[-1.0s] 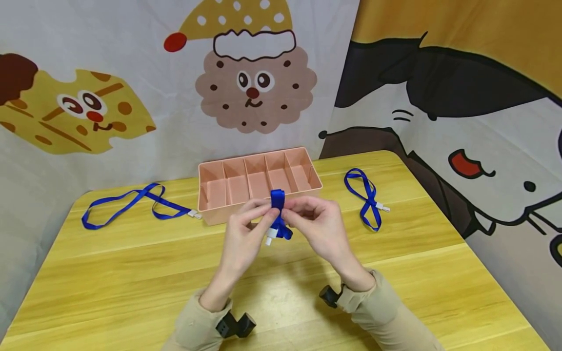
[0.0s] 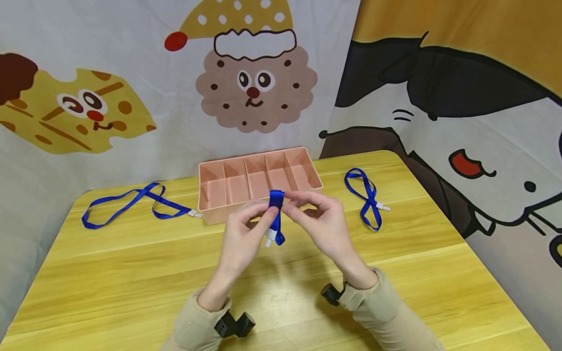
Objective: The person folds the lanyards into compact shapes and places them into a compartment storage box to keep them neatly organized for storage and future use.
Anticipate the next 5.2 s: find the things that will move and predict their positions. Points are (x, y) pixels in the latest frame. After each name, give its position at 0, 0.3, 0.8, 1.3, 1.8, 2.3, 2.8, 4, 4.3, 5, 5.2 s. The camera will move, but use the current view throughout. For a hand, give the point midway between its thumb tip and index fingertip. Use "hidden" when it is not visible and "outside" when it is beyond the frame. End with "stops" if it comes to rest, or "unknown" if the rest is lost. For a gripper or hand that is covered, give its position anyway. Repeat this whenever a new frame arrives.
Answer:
blue lanyard with white clip: (276, 215) (283, 220) (288, 213) (288, 216) (288, 216) (288, 218) (291, 217) (285, 210) stops
left hand: (281, 210) (290, 216) (296, 220) (291, 213) (290, 215) (291, 217) (296, 217) (293, 218) (292, 214) (288, 215) (286, 214)
right hand: (285, 204) (288, 205) (293, 200) (293, 202) (292, 203) (290, 204) (297, 201) (291, 204) (290, 204) (292, 199) (292, 199)

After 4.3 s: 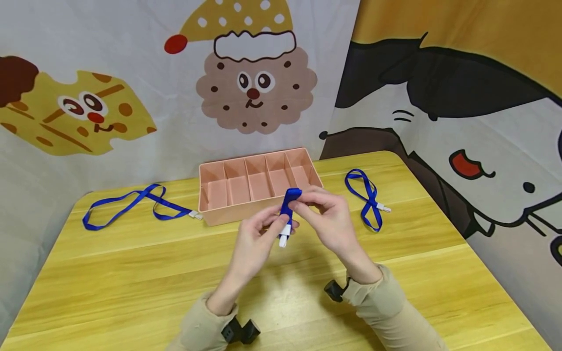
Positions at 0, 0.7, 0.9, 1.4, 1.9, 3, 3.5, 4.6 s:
blue lanyard with white clip: (287, 213) (288, 211) (286, 210) (286, 215) (280, 219) (279, 218) (272, 209) (276, 207)
left hand: (292, 215) (288, 216) (286, 215) (286, 217) (281, 215) (278, 210) (269, 204) (274, 208)
right hand: (290, 205) (293, 200) (292, 200) (292, 203) (287, 207) (285, 210) (277, 209) (280, 205)

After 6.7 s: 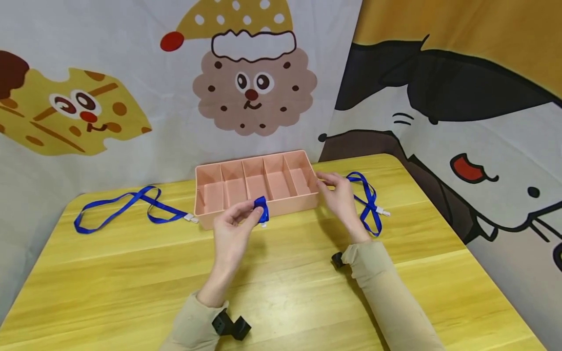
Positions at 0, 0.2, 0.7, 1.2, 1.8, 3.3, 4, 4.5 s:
blue lanyard with white clip: (262, 210) (260, 210) (253, 206) (219, 205) (189, 189) (209, 184) (213, 190) (215, 193)
left hand: (259, 208) (258, 207) (250, 205) (218, 198) (191, 183) (211, 180) (216, 186) (216, 190)

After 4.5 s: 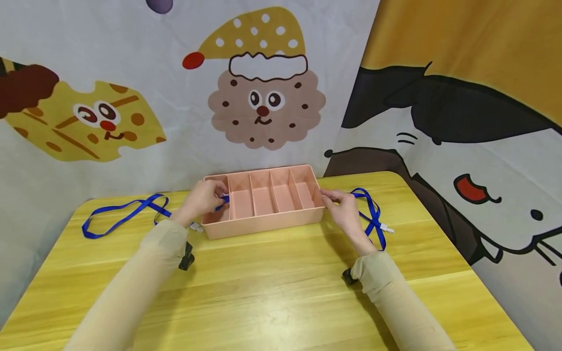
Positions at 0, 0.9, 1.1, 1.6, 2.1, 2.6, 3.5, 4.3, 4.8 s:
blue lanyard with white clip: (373, 218) (373, 218) (373, 218) (373, 218) (373, 218) (373, 218) (370, 228) (314, 260) (278, 264)
left hand: (224, 199) (232, 175) (248, 181) (314, 209) (354, 222) (361, 215) (355, 228) (290, 262) (249, 267)
right hand: (323, 193) (349, 188) (358, 191) (381, 207) (390, 218) (385, 226) (384, 233) (329, 263) (296, 264)

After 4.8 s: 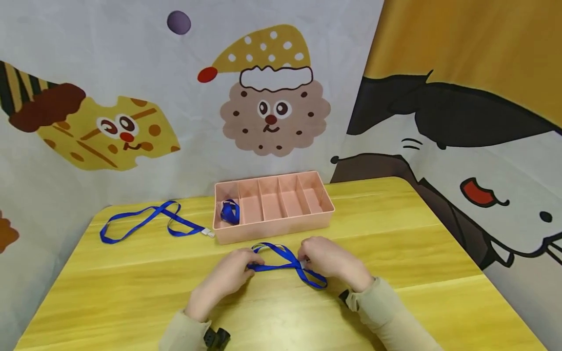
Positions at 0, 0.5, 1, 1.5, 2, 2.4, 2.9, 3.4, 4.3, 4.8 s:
blue lanyard with white clip: (289, 264) (285, 263) (288, 262) (279, 260) (273, 256) (264, 246) (272, 237) (277, 233) (271, 226) (270, 226)
left hand: (259, 270) (253, 269) (257, 266) (260, 262) (256, 259) (246, 253) (232, 247) (217, 241) (191, 226) (190, 220)
right hand: (305, 267) (305, 269) (309, 264) (316, 251) (326, 246) (339, 236) (348, 226) (356, 222) stops

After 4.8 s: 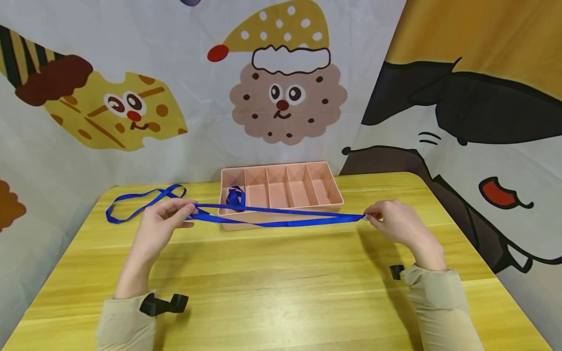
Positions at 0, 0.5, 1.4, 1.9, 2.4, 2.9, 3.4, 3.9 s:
blue lanyard with white clip: (278, 216) (278, 217) (281, 211) (279, 211) (277, 210) (277, 216) (270, 228) (265, 218)
left hand: (196, 206) (200, 205) (199, 199) (193, 197) (192, 194) (197, 193) (199, 193) (190, 192)
right hand: (368, 219) (369, 218) (371, 217) (370, 217) (366, 221) (363, 224) (353, 232) (350, 235)

